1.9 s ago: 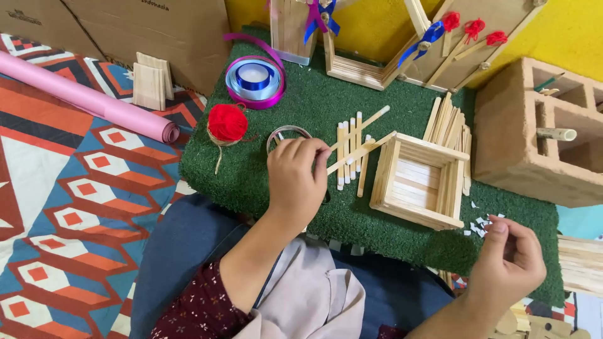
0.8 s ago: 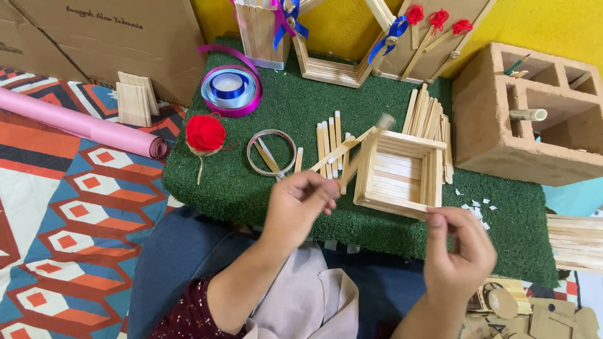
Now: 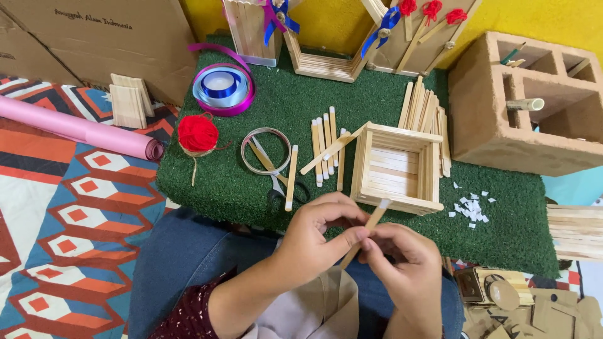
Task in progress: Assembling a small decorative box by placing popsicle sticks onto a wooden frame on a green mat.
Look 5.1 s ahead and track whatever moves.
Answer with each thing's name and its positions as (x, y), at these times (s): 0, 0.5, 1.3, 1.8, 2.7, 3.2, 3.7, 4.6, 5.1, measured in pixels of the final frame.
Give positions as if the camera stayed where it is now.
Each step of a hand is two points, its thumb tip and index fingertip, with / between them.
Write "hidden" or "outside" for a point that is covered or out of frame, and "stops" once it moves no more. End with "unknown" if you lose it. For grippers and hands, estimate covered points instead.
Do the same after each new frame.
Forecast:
popsicle stick with taped ends: (366, 232) (372, 235) (381, 237) (381, 237) (378, 235) (377, 233) (367, 225) (376, 236) (396, 271)
left hand: (364, 235)/(366, 227) (363, 253)/(378, 227) (366, 255)/(381, 230) (365, 250)/(379, 232) (364, 249)/(375, 235) (364, 251)/(377, 227) (362, 245)/(366, 227) (370, 255)/(375, 238) (389, 282)/(395, 264)
right hand: (365, 247)/(366, 238) (383, 233)/(390, 224) (380, 244)/(387, 238) (377, 243)/(386, 239) (372, 245)/(386, 237) (374, 242)/(381, 234) (373, 231)/(386, 226) (385, 224)/(386, 215) (412, 268)/(410, 260)

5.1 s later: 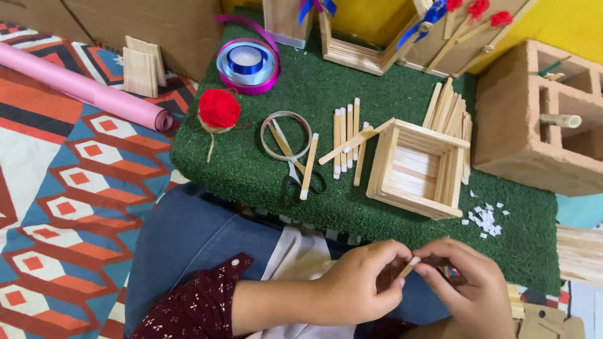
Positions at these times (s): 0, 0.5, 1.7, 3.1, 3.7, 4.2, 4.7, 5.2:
popsicle stick with taped ends: (405, 272) (383, 284) (399, 244) (398, 241) (398, 242) (397, 244) (391, 253) (396, 242)
left hand: (398, 284)/(407, 266) (395, 276)/(398, 263) (391, 251)/(405, 234) (388, 249)/(402, 234) (391, 254)/(404, 238) (391, 251)/(401, 241) (390, 252)/(396, 245) (388, 250)/(401, 236)
right hand: (420, 271)/(418, 263) (418, 260)/(416, 245) (404, 243)/(410, 236) (403, 247)/(405, 239) (403, 248)/(406, 241) (399, 248)/(405, 242) (401, 247)/(406, 241) (399, 244)/(407, 237)

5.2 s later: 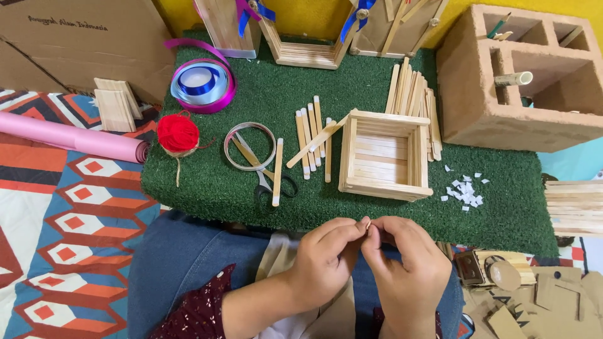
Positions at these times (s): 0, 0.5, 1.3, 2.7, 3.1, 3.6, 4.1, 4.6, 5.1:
popsicle stick with taped ends: (367, 232) (367, 230) (366, 233) (362, 249) (356, 224) (353, 209) (351, 219) (389, 182) (388, 187)
left hand: (362, 241)/(369, 225) (366, 241)/(367, 230) (364, 241)/(366, 230) (368, 242)/(372, 228) (360, 231)/(368, 207) (357, 225)/(373, 210) (377, 233)/(388, 223) (349, 193)/(357, 170) (347, 191)/(358, 170)
right hand: (371, 233)/(376, 225) (371, 234)/(375, 227) (370, 238)/(375, 231) (392, 230)/(394, 222) (463, 202)/(468, 200) (468, 210)/(472, 195) (398, 233)/(399, 221) (431, 196)/(435, 187) (430, 196)/(432, 189)

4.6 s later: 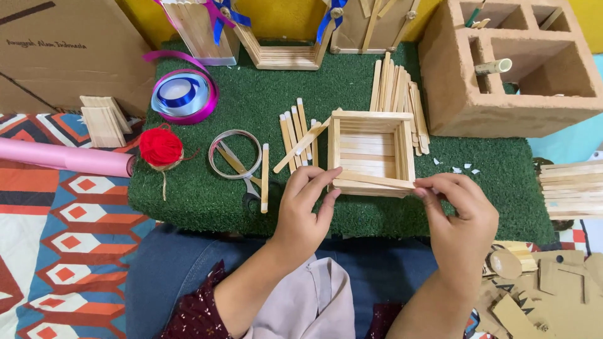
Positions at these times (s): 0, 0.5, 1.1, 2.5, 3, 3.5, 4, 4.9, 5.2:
popsicle stick with taped ends: (375, 180) (375, 185) (375, 185) (375, 189) (392, 185) (421, 186) (395, 193) stops
square popsicle stick box: (371, 153) (371, 153) (371, 153) (372, 152) (380, 154) (388, 164) (369, 189) stops
popsicle stick with taped ends: (318, 133) (318, 133) (318, 133) (318, 133) (318, 133) (318, 133) (318, 133) (303, 151) (303, 140)
plain popsicle stick: (297, 149) (297, 149) (297, 149) (297, 149) (297, 149) (297, 149) (297, 149) (313, 140) (316, 137)
left hand: (335, 193)/(340, 170) (333, 191)/(341, 170) (333, 188)/(340, 178) (348, 192)/(347, 184) (357, 222)/(348, 179) (342, 214)/(321, 158) (310, 216)/(308, 179) (283, 169)/(270, 162) (275, 163)/(272, 160)
right hand: (418, 191)/(421, 182) (417, 191)/(418, 184) (415, 195)/(417, 185) (413, 188)/(413, 186) (426, 195)/(446, 166) (384, 223)/(464, 146) (398, 259)/(440, 156) (417, 206)/(433, 154) (420, 202)/(429, 161)

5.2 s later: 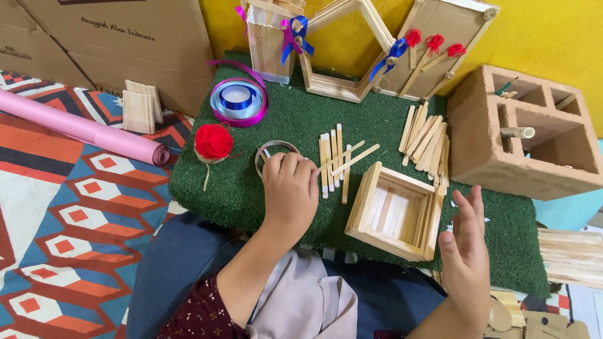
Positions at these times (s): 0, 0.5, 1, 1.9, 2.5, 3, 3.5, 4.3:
popsicle stick with taped ends: (339, 157) (387, 231) (398, 240) (381, 243) (378, 253) (379, 256) (380, 263) (382, 266)
left hand: (316, 173)/(314, 169) (353, 228)/(359, 227) (368, 241)/(373, 227) (376, 250)/(383, 241) (378, 256)/(380, 249) (379, 260)/(377, 254) (382, 265)/(384, 258) (384, 266)/(385, 259)
right hand: (443, 229)/(453, 196) (414, 236)/(418, 229) (429, 258)/(438, 249) (387, 252)/(391, 244) (385, 264)/(388, 253) (382, 267)/(389, 255) (388, 274)/(389, 266) (387, 271)/(389, 265)

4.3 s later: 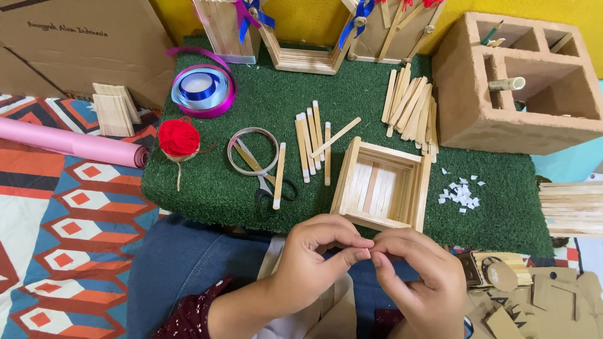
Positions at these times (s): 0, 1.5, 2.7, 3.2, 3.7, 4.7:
popsicle stick with taped ends: (370, 254) (373, 269) (372, 257) (377, 246) (374, 221) (371, 207)
left hand: (368, 257)/(368, 250) (368, 262)/(373, 252) (367, 263)/(372, 254) (363, 255)/(370, 244) (337, 216)/(340, 204) (328, 205)/(332, 193)
right hand: (372, 262)/(374, 255) (377, 269)/(379, 258) (375, 270)/(380, 256) (403, 253)/(401, 245) (472, 203)/(476, 201) (415, 227)/(428, 199)

